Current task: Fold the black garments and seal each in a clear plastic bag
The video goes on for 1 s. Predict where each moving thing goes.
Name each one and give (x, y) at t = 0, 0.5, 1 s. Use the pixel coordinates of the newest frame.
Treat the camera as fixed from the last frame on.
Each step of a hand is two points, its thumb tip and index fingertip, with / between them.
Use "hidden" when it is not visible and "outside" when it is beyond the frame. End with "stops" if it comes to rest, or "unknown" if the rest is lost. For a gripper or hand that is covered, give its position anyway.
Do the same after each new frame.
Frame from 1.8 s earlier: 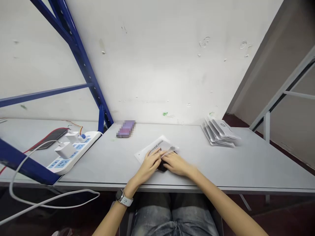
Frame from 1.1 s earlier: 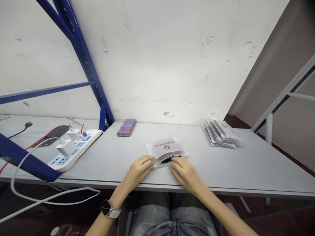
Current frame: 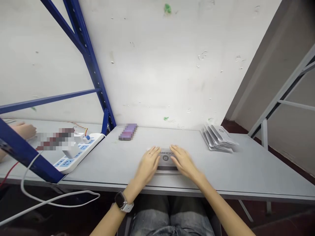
translucent plastic bag with logo: (166, 159) (163, 161) (165, 168)
black fabric garment: (166, 163) (165, 168) (164, 172)
right hand: (172, 159)/(168, 150) (164, 160)/(161, 151) (170, 180)/(168, 162)

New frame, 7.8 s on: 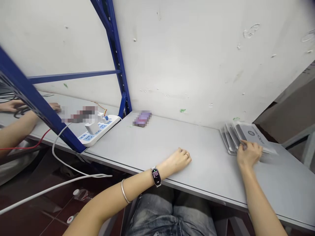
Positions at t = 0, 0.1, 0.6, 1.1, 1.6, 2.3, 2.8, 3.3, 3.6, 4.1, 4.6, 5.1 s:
translucent plastic bag with logo: (253, 136) (253, 136) (247, 137) (180, 139) (180, 137) (179, 142) (188, 152) (192, 155) (195, 158) (193, 160) (186, 161) (182, 160)
black fabric garment: hidden hidden hidden (179, 140) (178, 138) (177, 143) (187, 153) (190, 156) (192, 160) (190, 160) (188, 163) (205, 178)
left hand: (186, 160)/(188, 158) (186, 160)/(188, 158) (186, 160)/(188, 157) (186, 160)/(188, 158) (187, 154)/(188, 153) (187, 159)/(186, 161) (173, 158)/(174, 161) (171, 164)/(172, 166) (178, 173)/(180, 176) (178, 176)/(180, 177) (176, 173)/(189, 170) (163, 163)/(174, 157)
right hand: (243, 144)/(240, 141) (242, 144)/(240, 141) (239, 143)/(236, 139) (191, 153)/(187, 152) (196, 152)/(191, 153) (194, 162)/(191, 164) (220, 169)/(211, 167) (206, 177)/(197, 172) (201, 178)/(191, 170) (203, 179)/(195, 169) (189, 172)/(180, 165) (226, 184)/(216, 184)

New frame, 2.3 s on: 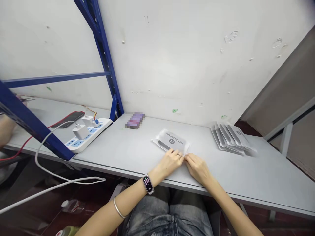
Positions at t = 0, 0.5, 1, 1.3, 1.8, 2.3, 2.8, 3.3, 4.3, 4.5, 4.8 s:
translucent plastic bag with logo: (171, 142) (180, 150) (184, 153) (186, 156) (184, 158) (178, 159) (175, 159) (153, 132) (149, 125) stops
black fabric garment: (170, 143) (181, 152) (184, 155) (186, 159) (184, 159) (182, 162) (198, 175) (199, 158) (197, 156) (197, 156) (201, 154)
left hand: (181, 158)/(179, 160) (167, 158)/(168, 161) (165, 164)/(166, 166) (172, 172)/(174, 175) (172, 175)/(174, 176) (171, 172)/(182, 169) (157, 164)/(168, 157) (157, 145)/(151, 132) (158, 135)/(156, 129) (163, 141)/(161, 131) (174, 163)/(176, 150)
right hand: (187, 160)/(184, 162) (211, 165)/(204, 164) (198, 174)/(190, 170) (194, 175)/(184, 168) (195, 176)/(188, 167) (182, 170)/(173, 164) (217, 178)/(207, 179) (208, 165)/(204, 159) (204, 158)/(207, 158) (202, 158)/(205, 158) (208, 152)/(209, 152)

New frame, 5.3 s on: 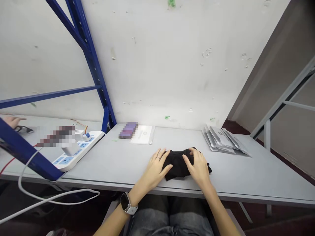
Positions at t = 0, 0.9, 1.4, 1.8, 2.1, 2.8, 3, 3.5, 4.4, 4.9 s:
black fabric garment: (181, 163) (174, 162) (179, 166) (181, 160) (180, 144) (183, 141) stops
translucent plastic bag with logo: hidden hidden hidden hidden hidden (233, 138) (245, 139) (166, 165) (157, 167) (171, 167)
black fabric garment: hidden hidden hidden hidden hidden hidden (243, 139) (163, 166) (156, 168) (171, 169)
left hand: (171, 166)/(170, 151) (146, 152)/(146, 154) (144, 180)/(148, 174) (166, 172)/(167, 166) (169, 150)/(167, 147) (164, 151)/(165, 146) (163, 156)/(165, 148) (171, 172)/(177, 165) (172, 184)/(175, 186) (142, 176)/(148, 178)
right hand: (184, 157)/(187, 151) (193, 147)/(191, 148) (211, 174)/(205, 168) (192, 174)/(185, 163) (187, 154)/(184, 148) (241, 147)/(237, 141) (255, 142)/(253, 141) (187, 172)/(176, 167) (181, 185)/(175, 185) (197, 180)/(192, 180)

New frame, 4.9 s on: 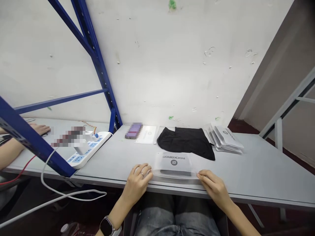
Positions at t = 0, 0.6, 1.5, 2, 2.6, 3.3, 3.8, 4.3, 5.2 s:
translucent plastic bag with logo: (175, 166) (173, 167) (166, 170) (148, 139) (148, 134) stops
black fabric garment: (175, 168) (174, 170) (186, 183) (189, 177) (188, 177) (179, 170) (180, 168) (183, 168) (176, 170)
left hand: (147, 174)/(153, 176) (157, 179)/(160, 180) (147, 174)/(161, 166) (137, 150)/(144, 140) (163, 156)/(170, 149) (184, 185)/(191, 174) (145, 168)/(150, 158) (168, 164)/(177, 151) (147, 157)/(147, 157)
right hand: (202, 179)/(196, 179) (192, 183)/(183, 182) (197, 177)/(190, 176) (204, 176)/(195, 170) (199, 169)/(194, 169) (192, 170)/(188, 168) (203, 173)/(201, 165) (192, 163)/(188, 156) (206, 157)/(205, 158)

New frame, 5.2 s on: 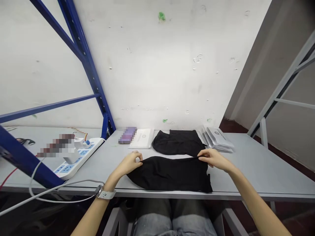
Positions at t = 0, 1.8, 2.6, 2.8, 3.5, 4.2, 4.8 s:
black fabric garment: (171, 174) (180, 143) stops
translucent logo bag holding a black garment: (219, 139) (220, 127) (161, 171) (160, 170) (168, 168) (172, 170) (178, 166)
left hand: (141, 163)/(141, 163) (156, 159)/(161, 151) (157, 181)/(167, 172) (157, 181)/(167, 172) (154, 180)/(159, 183) (153, 185)/(155, 183) (167, 177)/(167, 178)
right hand: (200, 158)/(198, 159) (227, 142)/(227, 132) (185, 185)/(181, 184) (185, 186)/(180, 186) (194, 183)/(189, 186) (194, 189)/(186, 189) (186, 180)/(178, 175)

